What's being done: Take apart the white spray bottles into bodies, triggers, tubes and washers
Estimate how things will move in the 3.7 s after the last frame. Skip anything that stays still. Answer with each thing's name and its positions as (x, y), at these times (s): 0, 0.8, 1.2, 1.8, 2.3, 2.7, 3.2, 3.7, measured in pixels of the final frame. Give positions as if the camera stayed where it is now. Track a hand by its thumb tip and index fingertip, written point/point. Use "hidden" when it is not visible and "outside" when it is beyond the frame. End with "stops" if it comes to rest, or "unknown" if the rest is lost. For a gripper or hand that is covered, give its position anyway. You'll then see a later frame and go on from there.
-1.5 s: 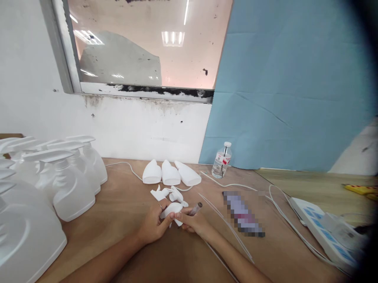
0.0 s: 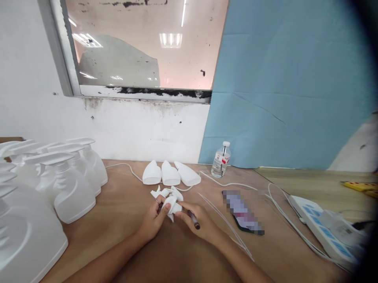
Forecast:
white spray trigger head: (172, 207) (163, 198) (164, 202) (167, 208) (166, 209) (165, 206) (163, 202) (164, 200)
small screwdriver: (194, 219) (200, 203) (199, 219) (194, 231) (190, 234) (192, 230) (182, 234) (189, 222)
left hand: (169, 204)/(168, 211) (158, 189)/(164, 198) (165, 193)/(165, 201) (171, 198)/(170, 204) (170, 198)/(169, 205) unknown
right hand: (177, 213)/(177, 217) (193, 195)/(194, 182) (185, 208)/(182, 211) (182, 224)/(181, 234) (179, 226)/(180, 236) (179, 221)/(176, 232) (177, 218)/(168, 217) (182, 209)/(174, 207)

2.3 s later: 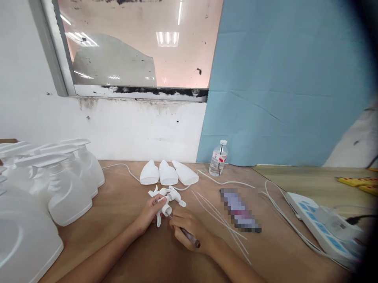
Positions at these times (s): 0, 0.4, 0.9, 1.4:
white spray trigger head: (163, 209) (162, 206) (160, 201) (161, 199)
small screwdriver: (187, 233) (189, 229) (179, 233) (186, 221)
right hand: (176, 226)/(176, 235) (176, 221)/(173, 232) (174, 218)/(165, 217) (179, 208)/(171, 206)

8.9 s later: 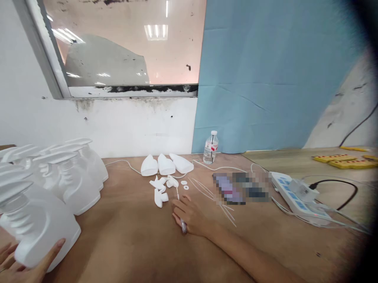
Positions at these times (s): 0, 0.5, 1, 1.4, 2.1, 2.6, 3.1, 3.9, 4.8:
small screwdriver: (182, 219) (183, 217) (193, 206) (197, 203) (193, 203) (190, 203) (201, 208) (201, 205) (197, 207)
white spray bottle body: hidden hidden (151, 198) (157, 184) (150, 188) (146, 198) (150, 185) (138, 174) (127, 168)
white spray trigger head: hidden hidden (183, 200) (190, 195) (192, 200) (184, 226) (193, 204) (195, 196) (191, 199)
thin translucent dip tube: hidden hidden hidden hidden hidden hidden hidden (176, 180) (162, 181)
right hand: (175, 213)/(175, 215) (176, 210)/(175, 213) (182, 198)/(177, 190) (180, 201)/(186, 178) (180, 198)/(184, 192) (181, 215)/(175, 217) (181, 199)/(185, 192) (185, 193)/(191, 185) (183, 195)/(187, 187)

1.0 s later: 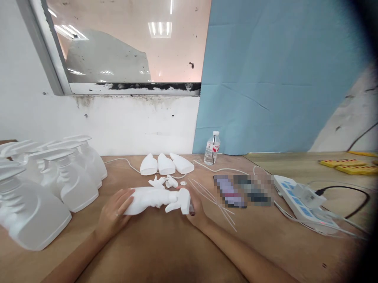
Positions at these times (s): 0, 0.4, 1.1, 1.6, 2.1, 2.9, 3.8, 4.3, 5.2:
small screwdriver: (192, 208) (196, 206) (192, 205) (189, 205) (200, 212) (201, 208) (197, 210) (196, 214) (184, 229)
white spray bottle body: (148, 200) (155, 185) (148, 189) (143, 200) (148, 186) (137, 173) (126, 167) (133, 164) (133, 164)
white spray trigger head: (181, 202) (190, 196) (191, 202) (182, 229) (192, 206) (194, 198) (190, 201) (186, 207) (166, 215)
thin translucent dip tube: hidden hidden hidden hidden hidden (174, 180) (160, 179) (166, 181) (198, 200)
left hand: (131, 207)/(135, 198) (138, 190)/(147, 184) (133, 178)/(135, 183) (137, 179)/(135, 189) (131, 188)/(138, 174) (121, 173)/(125, 179) (121, 176)/(114, 170) (132, 179)/(131, 173) (158, 220)/(169, 208)
right hand: (181, 200)/(176, 191) (179, 202)/(185, 180) (179, 199)/(183, 193) (179, 217)/(173, 219) (180, 200)/(184, 193) (184, 195)/(191, 187) (182, 197)/(186, 189) (182, 204)/(185, 194) (171, 223)/(165, 210)

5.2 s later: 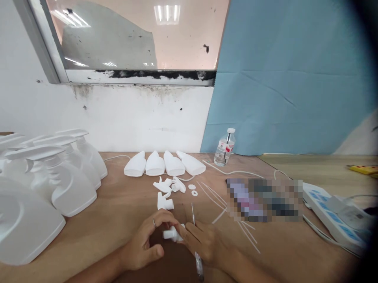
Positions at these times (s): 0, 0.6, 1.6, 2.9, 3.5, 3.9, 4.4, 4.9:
small screwdriver: (197, 252) (207, 237) (195, 232) (195, 246) (195, 237) (190, 247) (193, 264) (205, 228)
white spray trigger head: (175, 233) (161, 222) (157, 221) (159, 230) (152, 227) (149, 225) (153, 228) (147, 202)
thin translucent dip tube: (217, 218) (203, 187) (205, 213) stops
white ring washer: hidden hidden hidden hidden (157, 223) (154, 221) (157, 225) (183, 211)
left hand: (166, 246)/(178, 225) (164, 211)/(166, 206) (163, 205)/(162, 209) (168, 211)/(165, 219) (164, 205)/(161, 216) (162, 204)/(162, 216) (163, 205)/(163, 216) (147, 193)/(149, 190)
right hand: (179, 241)/(173, 224) (189, 222)/(194, 228) (182, 228)/(180, 230) (180, 245)/(182, 258) (178, 236)/(177, 252) (175, 247)/(167, 252) (171, 258)/(161, 241) (191, 222)/(182, 212)

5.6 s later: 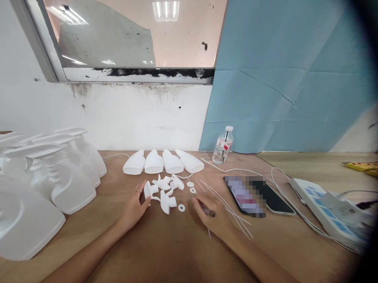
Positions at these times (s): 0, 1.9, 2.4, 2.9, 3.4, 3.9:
small screwdriver: (205, 209) (204, 206) (214, 207) (225, 205) (226, 200) (226, 196)
white spray bottle with trigger: hidden hidden (163, 221) (187, 213) (178, 212) (175, 210)
right hand: (195, 200)/(196, 207) (197, 200)/(199, 209) (200, 199)/(197, 188) (210, 189)/(204, 186) (213, 186)/(209, 185) (213, 187)/(207, 194)

